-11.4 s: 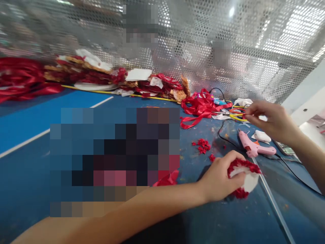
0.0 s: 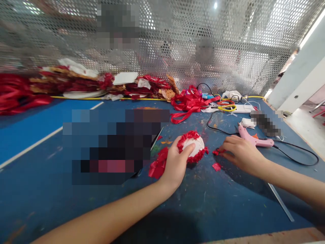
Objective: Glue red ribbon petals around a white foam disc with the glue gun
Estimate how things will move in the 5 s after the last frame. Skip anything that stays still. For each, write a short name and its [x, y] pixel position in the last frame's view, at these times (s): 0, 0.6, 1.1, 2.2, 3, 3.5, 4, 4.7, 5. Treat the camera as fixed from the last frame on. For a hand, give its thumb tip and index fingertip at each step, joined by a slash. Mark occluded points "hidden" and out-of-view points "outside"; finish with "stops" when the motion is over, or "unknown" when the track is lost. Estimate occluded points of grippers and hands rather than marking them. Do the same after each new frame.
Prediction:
white foam disc with red petals: [191, 147] [198, 153] [201, 155] [207, 194] [201, 179] [198, 172] [196, 168] stops
small red ribbon petal: [216, 152] [213, 154] [212, 158] hidden hidden hidden hidden hidden hidden
small red ribbon petal: hidden hidden hidden [199, 145] [200, 147] [208, 143] [207, 147] [202, 156] [201, 157]
left hand: [193, 143]/[190, 137] [202, 149]/[199, 145] [204, 152]/[199, 152] [211, 188]/[207, 182] [205, 174]/[203, 168] [201, 166]/[200, 160] [199, 162]/[197, 157] [198, 161]/[197, 157] [199, 162]/[198, 160]
right hand: [221, 152]/[221, 154] [216, 149]/[217, 153] [217, 155]/[216, 160] [216, 137]/[217, 142] [201, 147]/[201, 149] [209, 143]/[213, 145] [207, 150]/[210, 148] [208, 155]/[206, 160] [206, 155]/[204, 163]

